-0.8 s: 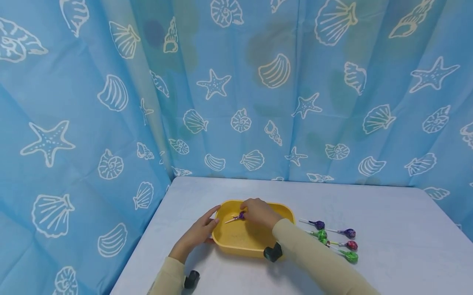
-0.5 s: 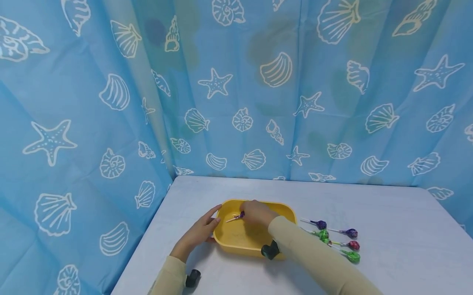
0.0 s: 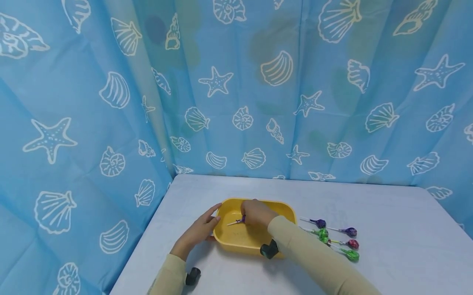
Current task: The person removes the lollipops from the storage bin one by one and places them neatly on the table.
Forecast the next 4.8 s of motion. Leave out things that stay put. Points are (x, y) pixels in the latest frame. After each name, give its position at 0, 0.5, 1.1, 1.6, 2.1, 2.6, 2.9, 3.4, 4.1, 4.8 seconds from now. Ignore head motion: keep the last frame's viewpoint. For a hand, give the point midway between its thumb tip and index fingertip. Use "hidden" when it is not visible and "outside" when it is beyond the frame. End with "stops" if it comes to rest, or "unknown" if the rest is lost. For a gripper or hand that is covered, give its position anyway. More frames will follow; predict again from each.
purple lollipop: (241, 220) (242, 220) (252, 215) (258, 216) (268, 218) (279, 219) (287, 219) (308, 229) (333, 239) (356, 259)
right hand: (249, 217) (248, 217) (255, 215) (261, 216) (269, 217) (280, 219) (289, 218) (309, 226) (333, 236) (353, 256)

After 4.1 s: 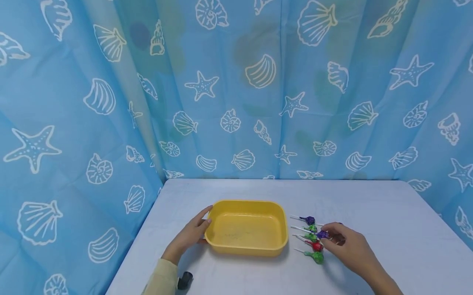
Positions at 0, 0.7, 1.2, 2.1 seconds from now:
purple lollipop: (321, 234) (343, 253) (348, 259) (346, 261)
right hand: (320, 232) (341, 250) (346, 257) (352, 251)

